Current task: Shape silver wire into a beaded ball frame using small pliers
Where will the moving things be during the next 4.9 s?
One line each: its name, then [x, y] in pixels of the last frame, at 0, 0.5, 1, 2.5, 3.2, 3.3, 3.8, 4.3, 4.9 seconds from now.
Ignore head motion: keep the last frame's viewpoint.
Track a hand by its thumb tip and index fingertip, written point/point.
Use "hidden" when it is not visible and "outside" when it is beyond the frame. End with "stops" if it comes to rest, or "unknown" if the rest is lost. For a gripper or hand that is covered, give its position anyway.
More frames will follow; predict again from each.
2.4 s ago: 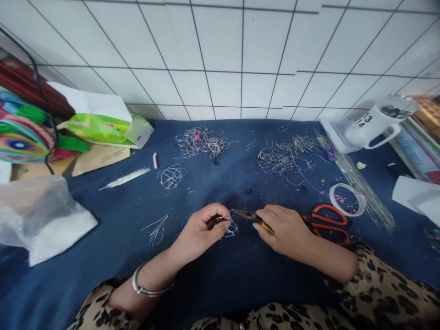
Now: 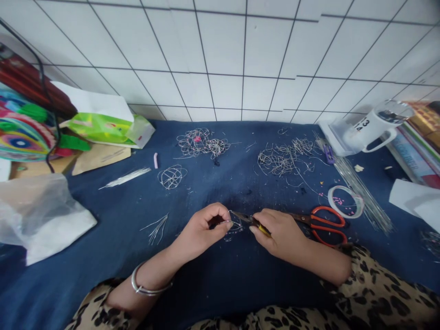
small yellow-handled pliers: [252, 221] [253, 220] [252, 220] [266, 205] stops
beaded silver wire ball frame: [234, 225] [233, 225] [232, 226] [237, 231] [238, 236] [238, 236] [237, 237] [238, 236] [237, 233]
left hand: [231, 222]/[230, 224] [230, 222]/[234, 220] [229, 218]/[230, 222] [234, 224]/[235, 230] [235, 226]/[237, 228] [235, 227]/[237, 228] [234, 226]/[235, 228] [235, 226]/[238, 219] [235, 224]/[234, 218]
right hand: [254, 228]/[253, 223] [255, 226]/[254, 222] [255, 229]/[254, 222] [247, 225]/[244, 227] stops

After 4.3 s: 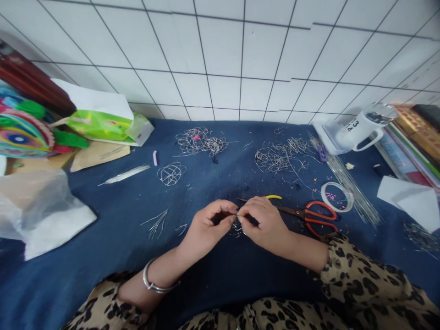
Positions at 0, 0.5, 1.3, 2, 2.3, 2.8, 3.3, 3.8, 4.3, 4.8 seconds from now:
left hand: [234, 217]/[237, 211] [234, 215]/[232, 210] [233, 217]/[235, 213] [232, 212]/[233, 210] [232, 213]/[233, 213] [229, 215]/[233, 216] [230, 220]/[237, 221] [233, 217]/[237, 216] stops

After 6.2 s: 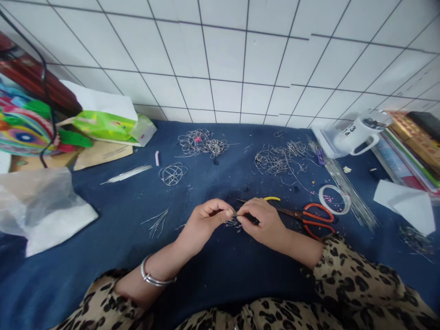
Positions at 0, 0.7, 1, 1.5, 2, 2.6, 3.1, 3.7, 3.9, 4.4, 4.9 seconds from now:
beaded silver wire ball frame: [233, 222] [232, 224] [231, 224] [233, 225] [233, 227] [238, 227] stops
left hand: [232, 212]/[233, 215] [231, 209]/[231, 214] [231, 209]/[231, 214] [233, 211]/[233, 216] [235, 214]/[235, 218] [236, 217]/[236, 215] [236, 220]/[236, 222] stops

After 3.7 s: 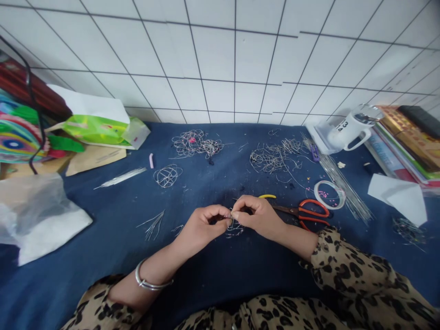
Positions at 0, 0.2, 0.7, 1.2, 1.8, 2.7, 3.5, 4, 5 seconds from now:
small yellow-handled pliers: [257, 197] [257, 197] [257, 197] [257, 197] [253, 207] [243, 191] [239, 199] stops
beaded silver wire ball frame: [234, 227] [234, 227] [234, 227] [233, 226] [227, 220] [218, 205] [220, 206] [221, 208] [220, 210]
left hand: [231, 221]/[233, 221] [231, 221]/[234, 220] [232, 219]/[233, 220] [231, 218]/[232, 221] [225, 213]/[225, 215] [215, 200]/[214, 203] [218, 202]/[217, 205] [218, 202]/[217, 205] [219, 204]/[217, 209]
right hand: [236, 215]/[236, 216] [237, 215]/[237, 215] [236, 214]/[236, 215] [236, 213]/[235, 214] [266, 221]/[262, 197] [245, 197]/[244, 190] [243, 205]/[242, 195] stops

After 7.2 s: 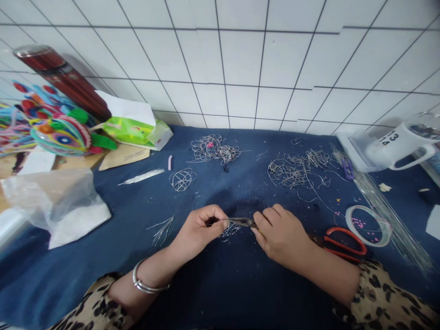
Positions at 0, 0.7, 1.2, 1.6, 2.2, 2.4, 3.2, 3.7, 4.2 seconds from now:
small yellow-handled pliers: [251, 223] [251, 220] [259, 211] [259, 213] [252, 222] [239, 237] [193, 239] [248, 227] [211, 244]
beaded silver wire ball frame: [229, 228] [231, 227] [232, 221] [230, 222] [216, 206] [204, 200] [177, 190] [197, 201] [200, 204]
small U-shaped silver wire piece: hidden hidden hidden hidden hidden hidden [172, 243] [250, 215] [250, 215]
left hand: [228, 220]/[225, 226] [229, 219]/[228, 223] [227, 219]/[227, 220] [226, 218]/[227, 217] [209, 203]/[211, 196] [197, 196]/[198, 189] [168, 185]/[168, 178] [190, 196]/[191, 189] [194, 199]/[196, 193]
right hand: [255, 230]/[255, 218] [256, 227]/[255, 215] [260, 218]/[260, 205] [260, 219]/[260, 208] [255, 228]/[252, 217] [243, 243]/[240, 231] [203, 236]/[200, 232] [256, 230]/[251, 222] [220, 240]/[221, 238]

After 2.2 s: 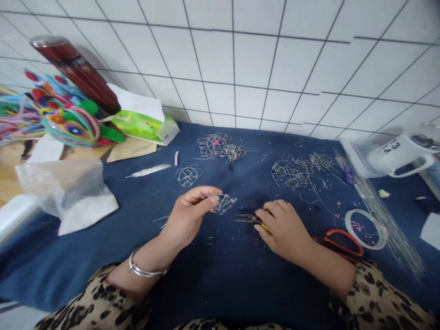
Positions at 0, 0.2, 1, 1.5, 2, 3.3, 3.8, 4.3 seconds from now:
small yellow-handled pliers: [256, 220] [244, 233] [201, 233] [254, 225] [217, 239] [269, 220] [271, 220] [280, 223]
beaded silver wire ball frame: [224, 203] [214, 196] [190, 185] [208, 197] [210, 200] [232, 219] stops
small U-shaped silver wire piece: hidden hidden [182, 235] [256, 213] stops
small U-shaped silver wire piece: [208, 241] [208, 241] [208, 241] [208, 241] [209, 241] [246, 214] [250, 215] [261, 220]
left hand: [218, 200]/[220, 193] [207, 192]/[208, 186] [183, 181]/[182, 174] [202, 192]/[203, 186] [205, 195]/[207, 189] [229, 211]/[231, 208] [232, 213]/[231, 212] [232, 216]/[229, 211]
right hand: [259, 226]/[257, 215] [247, 240]/[245, 228] [211, 231]/[207, 226] [261, 227]/[256, 220] [227, 235]/[227, 233] [273, 226]/[271, 216] [273, 225]/[272, 217] [284, 226]/[283, 222]

